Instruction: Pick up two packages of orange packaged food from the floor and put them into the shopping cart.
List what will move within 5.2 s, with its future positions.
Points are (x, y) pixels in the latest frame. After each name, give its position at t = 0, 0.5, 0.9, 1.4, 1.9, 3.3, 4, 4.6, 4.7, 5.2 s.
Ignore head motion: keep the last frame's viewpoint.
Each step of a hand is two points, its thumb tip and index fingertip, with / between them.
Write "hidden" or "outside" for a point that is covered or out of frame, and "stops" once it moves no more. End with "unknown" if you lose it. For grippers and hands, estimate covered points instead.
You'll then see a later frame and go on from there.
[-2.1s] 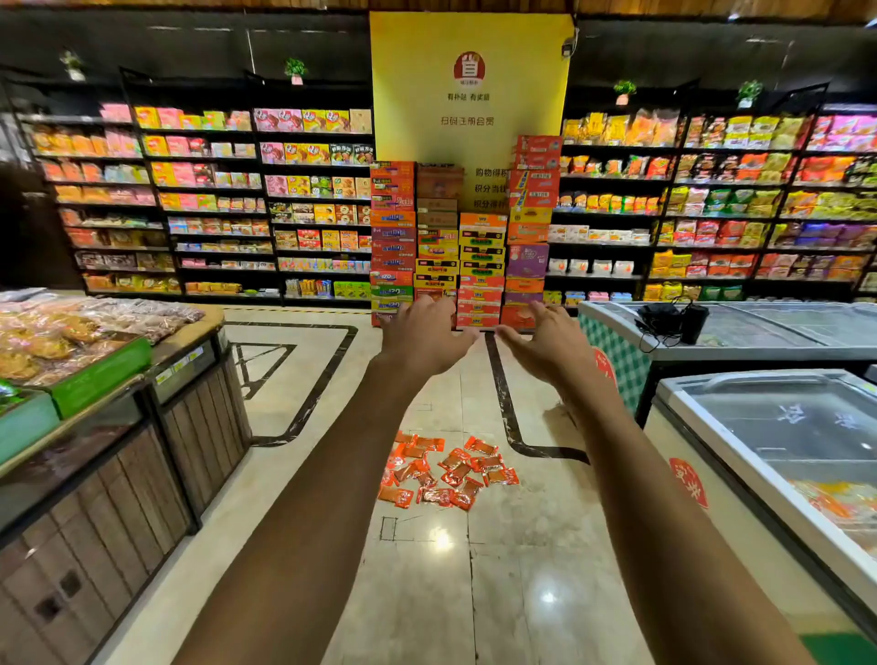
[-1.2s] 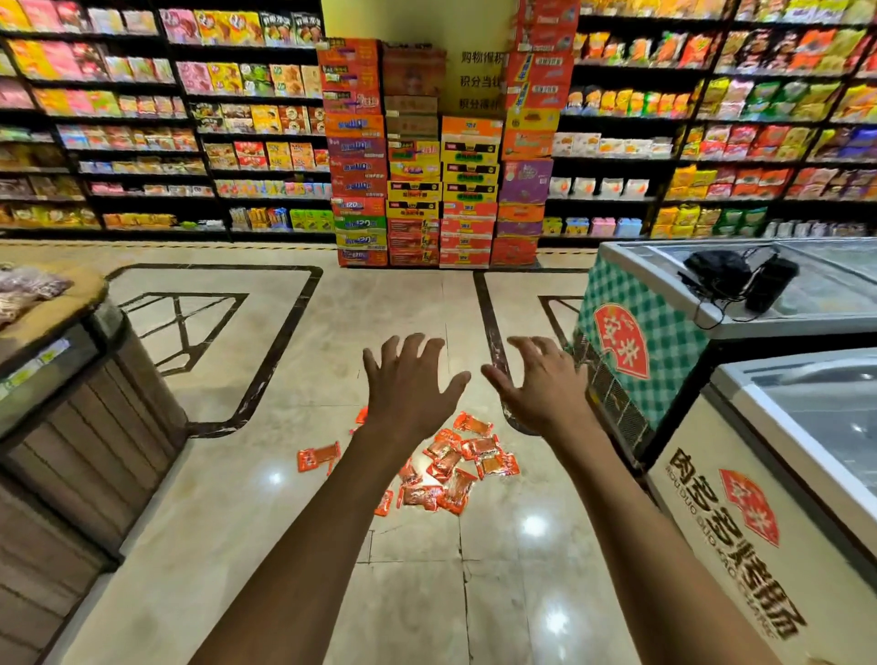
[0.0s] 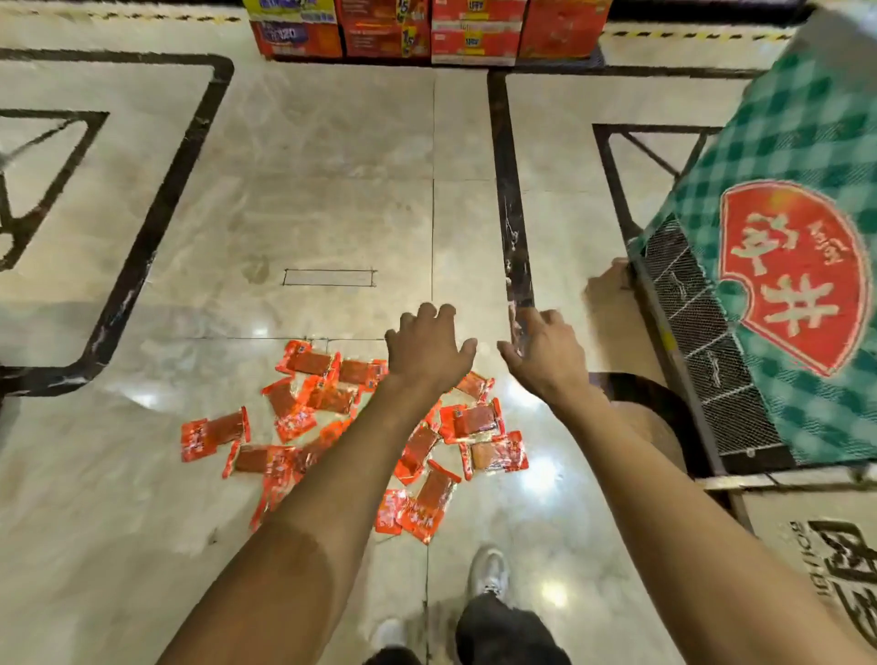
orange snack packet: (430, 500) (430, 500) (430, 510) (440, 476) (434, 407) hidden hidden hidden hidden hidden
orange snack packet: (495, 455) (495, 455) (485, 457) (489, 454) (500, 418) hidden hidden hidden hidden hidden
left hand: (473, 349)/(451, 324) (449, 474)/(449, 454) (439, 494)/(442, 473) (438, 465)/(434, 443) (440, 419)/(431, 413) unknown
right hand: (497, 350)/(518, 325) (491, 459)/(488, 435) (495, 465)/(484, 436) (485, 456)/(488, 445) (493, 412)/(498, 402) unknown

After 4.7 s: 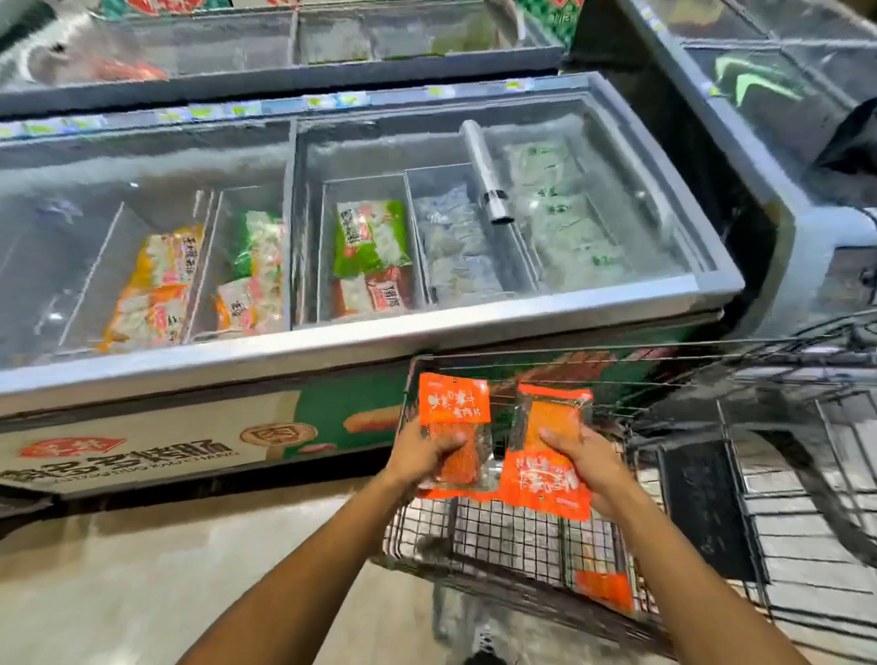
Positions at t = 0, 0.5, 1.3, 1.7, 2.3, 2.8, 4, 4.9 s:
orange snack packet: (548, 450) (510, 449) (492, 453) stops
left hand: (468, 439)/(456, 428) (466, 447)/(463, 437) (451, 414)/(426, 401) (156, 472)/(51, 430) unknown
right hand: (534, 436)/(538, 430) (503, 444)/(505, 439) (481, 407)/(497, 394) (279, 403)/(324, 350) unknown

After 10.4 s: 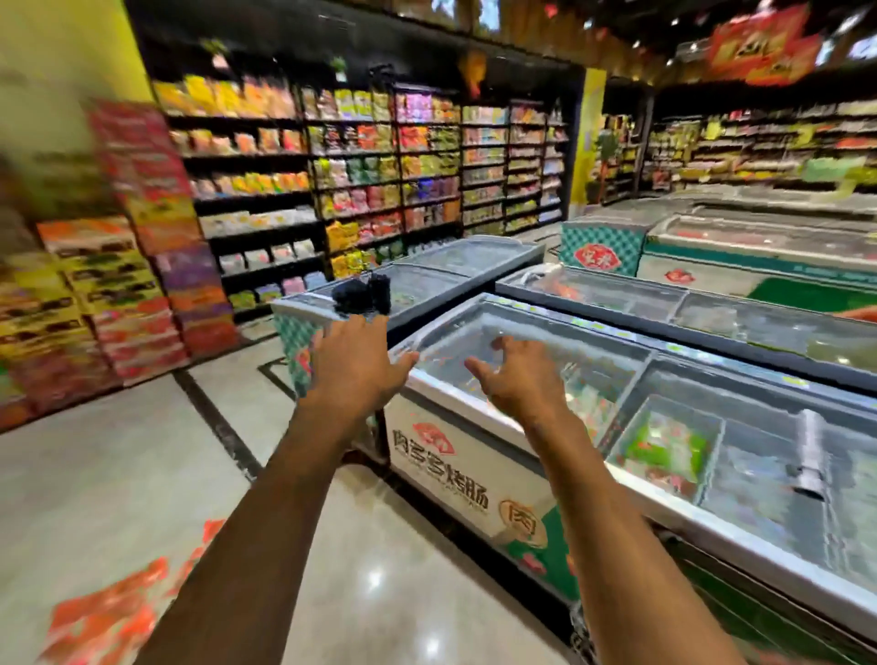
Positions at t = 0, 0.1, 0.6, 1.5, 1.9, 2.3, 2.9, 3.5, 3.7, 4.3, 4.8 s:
orange snack packet: hidden hidden hidden (150, 637) (150, 637) (150, 637) (150, 637) (147, 632) (149, 630) (140, 607) (66, 475)
orange snack packet: hidden hidden (185, 572) (185, 572) (185, 572) (185, 572) (177, 580) (183, 584) (185, 584) (186, 576) (122, 461)
left hand: (420, 351)/(387, 324) (349, 360)/(316, 336) (66, 576)/(25, 559) (30, 501)/(9, 493) (51, 472)/(33, 473) (72, 523)/(59, 525) (142, 624)/(127, 630) (145, 631)/(117, 659) (148, 631)/outside (147, 601)/(139, 606) (72, 472)/(61, 480)
right hand: (469, 356)/(493, 346) (409, 358)/(434, 347) (157, 508)/(185, 480) (84, 467)/(98, 452) (96, 436)/(105, 427) (110, 487)/(115, 481) (176, 570)/(164, 572) (183, 579)/(175, 571) (183, 580)/(177, 569) (171, 575)/(182, 566) (102, 453)/(124, 447)

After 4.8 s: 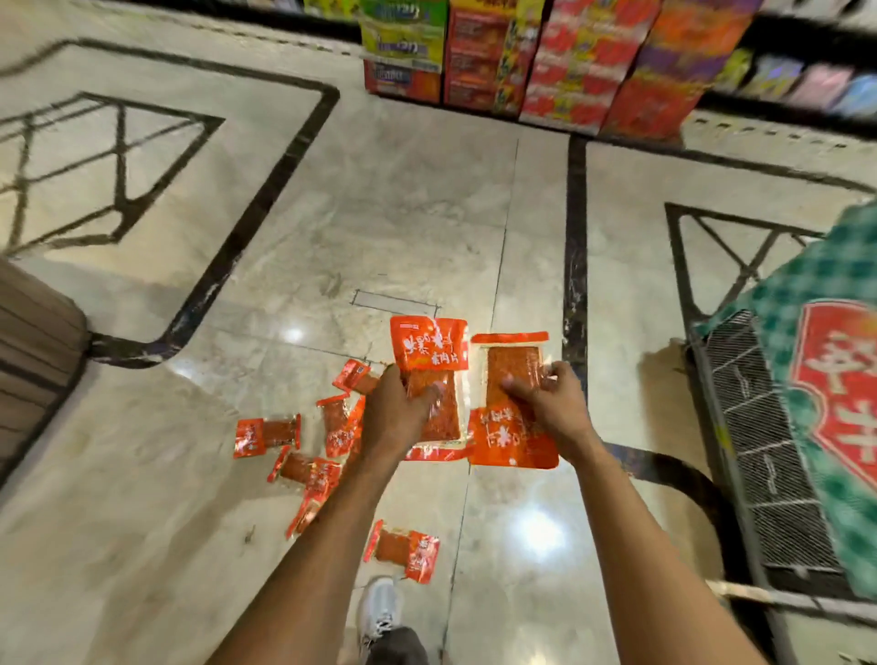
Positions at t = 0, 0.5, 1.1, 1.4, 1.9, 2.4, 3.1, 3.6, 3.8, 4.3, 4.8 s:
orange snack packet: (513, 400) outside hidden hidden hidden hidden hidden hidden hidden hidden hidden

